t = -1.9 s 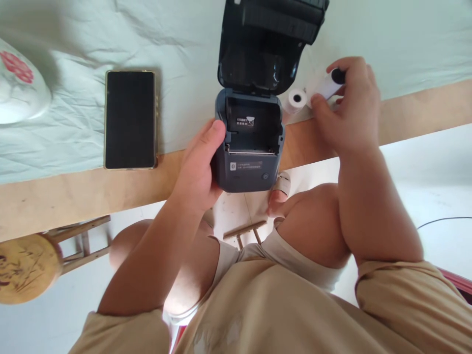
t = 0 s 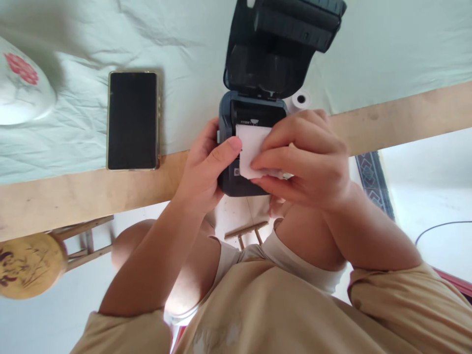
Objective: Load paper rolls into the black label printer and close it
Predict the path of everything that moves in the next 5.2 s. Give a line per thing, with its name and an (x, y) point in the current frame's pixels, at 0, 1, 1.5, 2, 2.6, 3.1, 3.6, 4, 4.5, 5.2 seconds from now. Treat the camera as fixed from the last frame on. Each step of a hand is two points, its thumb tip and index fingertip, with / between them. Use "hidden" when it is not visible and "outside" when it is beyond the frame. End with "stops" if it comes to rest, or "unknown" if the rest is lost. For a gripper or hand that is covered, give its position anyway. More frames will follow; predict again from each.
black label printer: (254, 123) (253, 138) (252, 140) (245, 139) (249, 143) (263, 136) (259, 126) (264, 130) (251, 124) (248, 125)
white paper roll with narrow core: (299, 102) (299, 102) (299, 102) (299, 102) (299, 102) (299, 102) (299, 102) (299, 102) (299, 102) (292, 118)
white paper roll with wide black core: (257, 148) (259, 175) (255, 179) (248, 176) (250, 182) (264, 153) (262, 154) (314, 157) hidden hidden
left hand: (242, 135)/(238, 121) (252, 161)/(240, 116) (247, 152)/(238, 122) (233, 138)/(235, 118) (206, 125)/(222, 127) (239, 132)/(248, 121) (250, 142)/(252, 119) (242, 134)/(253, 118) (218, 119)/(238, 118) (216, 120)/(234, 127)
right hand: (255, 172)/(259, 167) (264, 156)/(261, 97) (261, 157)/(254, 113) (274, 151)/(263, 91) (264, 168)/(261, 112) (315, 126)/(328, 108) (272, 154)/(265, 142) (315, 172)/(316, 128) unknown

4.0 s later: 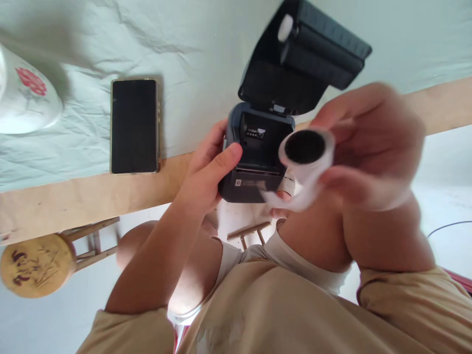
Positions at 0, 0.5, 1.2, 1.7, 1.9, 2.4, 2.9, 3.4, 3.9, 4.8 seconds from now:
black label printer: (260, 133) (246, 127) (244, 128) (245, 128) (244, 127) (246, 128) (248, 128) (256, 125) (260, 125) (260, 126)
white paper roll with narrow core: hidden (293, 108) (288, 120) hidden (403, 43) (385, 86) hidden (281, 136) (265, 141) (267, 144)
white paper roll with wide black core: (306, 159) hidden hidden (316, 98) stops
left hand: (237, 138)/(248, 121) (214, 123)/(233, 121) (212, 124)/(230, 131) (207, 128)/(227, 125) (209, 130)/(229, 122) (214, 123)/(231, 121) (217, 122)/(233, 122) (239, 133)/(240, 121) stops

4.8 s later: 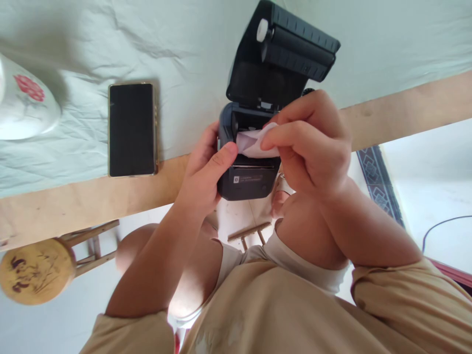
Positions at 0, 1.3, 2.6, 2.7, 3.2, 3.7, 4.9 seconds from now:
black label printer: (254, 126) (257, 130) (242, 128) (242, 129) (238, 111) stops
white paper roll with narrow core: (257, 143) (260, 152) (293, 136) (298, 130) (282, 148) (273, 146) (267, 181)
left hand: (234, 135)/(236, 122) (243, 145)/(248, 124) (235, 124)/(232, 114) (230, 124)/(232, 118) (292, 189)/(295, 120) (282, 181)/(277, 134) (273, 185)/(286, 152)
right hand: (280, 136)/(259, 146) (271, 154)/(256, 150) (278, 156)/(280, 117) (282, 151)/(286, 105) (278, 150)/(262, 129) (283, 137)/(279, 113) (302, 142)/(289, 145)

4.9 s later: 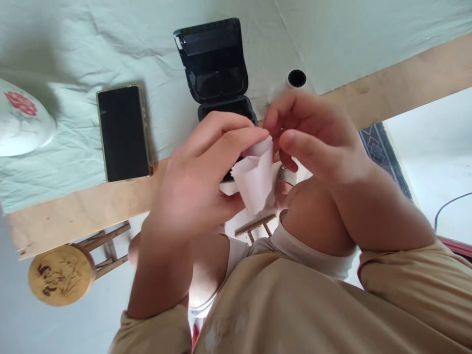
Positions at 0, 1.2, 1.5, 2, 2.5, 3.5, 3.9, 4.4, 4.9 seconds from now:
white paper roll with narrow core: (254, 172) (267, 150) (270, 142) (266, 183) (250, 166) (269, 144) (259, 154) (264, 160) (307, 157)
left hand: (263, 175)/(270, 140) (259, 179)/(255, 131) (255, 157)/(255, 135) (280, 220)/(284, 158) (274, 193)/(254, 144) (294, 196)/(285, 129) (271, 165)/(256, 147) (272, 168)/(253, 161) (170, 118)/(194, 161)
right hand: (282, 127)/(274, 133) (261, 156)/(244, 137) (262, 170)/(263, 117) (273, 199)/(251, 120) (259, 169)/(249, 127) (271, 178)/(271, 139) (262, 179)/(256, 142) (264, 174)/(259, 153) (311, 182)/(296, 153)

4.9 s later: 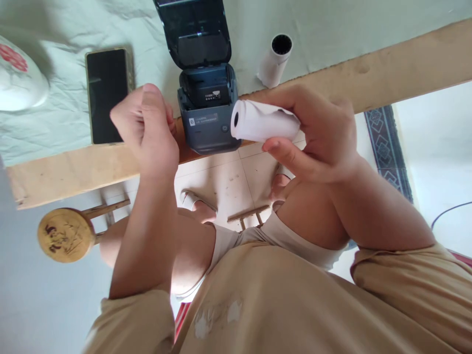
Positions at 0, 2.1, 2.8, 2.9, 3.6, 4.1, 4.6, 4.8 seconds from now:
black label printer: (208, 93) (208, 93) (199, 87) (197, 86) (215, 93) (201, 90) stops
white paper roll with narrow core: (264, 122) (234, 105) (207, 29) (215, 15) (202, 65) (200, 84) (192, 77) (199, 85)
left hand: (138, 76)/(164, 126) (155, 76)/(166, 122) unknown
right hand: (265, 148)/(257, 119) (230, 140)/(238, 98) (211, 65)/(208, 43) (215, 46)/(209, 33) (213, 84)/(191, 50) (208, 103)/(195, 77) (200, 100)/(182, 67) (211, 102)/(194, 87)

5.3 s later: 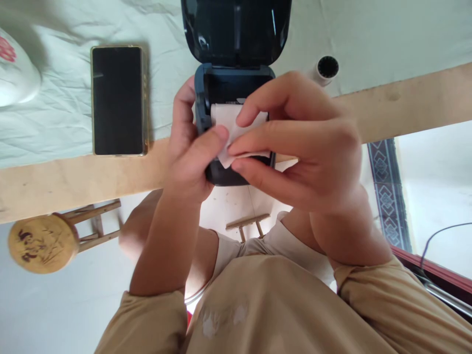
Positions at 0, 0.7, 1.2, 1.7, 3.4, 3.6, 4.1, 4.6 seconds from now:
black label printer: (235, 106) (242, 109) (243, 110) (239, 124) (254, 116) (257, 116) (243, 112) (246, 113)
white paper roll with narrow core: (237, 123) (243, 124) (245, 125) (245, 172) (255, 126) (255, 130) (323, 86) (391, 42)
left hand: (220, 128)/(212, 83) (235, 155)/(211, 81) (238, 157)/(208, 81) (223, 138)/(221, 90) (227, 123)/(243, 97) (235, 132)/(243, 98) (198, 118)/(220, 105) (211, 110)/(233, 86)
right hand: (245, 158)/(237, 163) (312, 107)/outside (339, 60)/(314, 21) (248, 131)/(254, 63) (272, 111)/(267, 109) (265, 138)/(257, 126) unknown

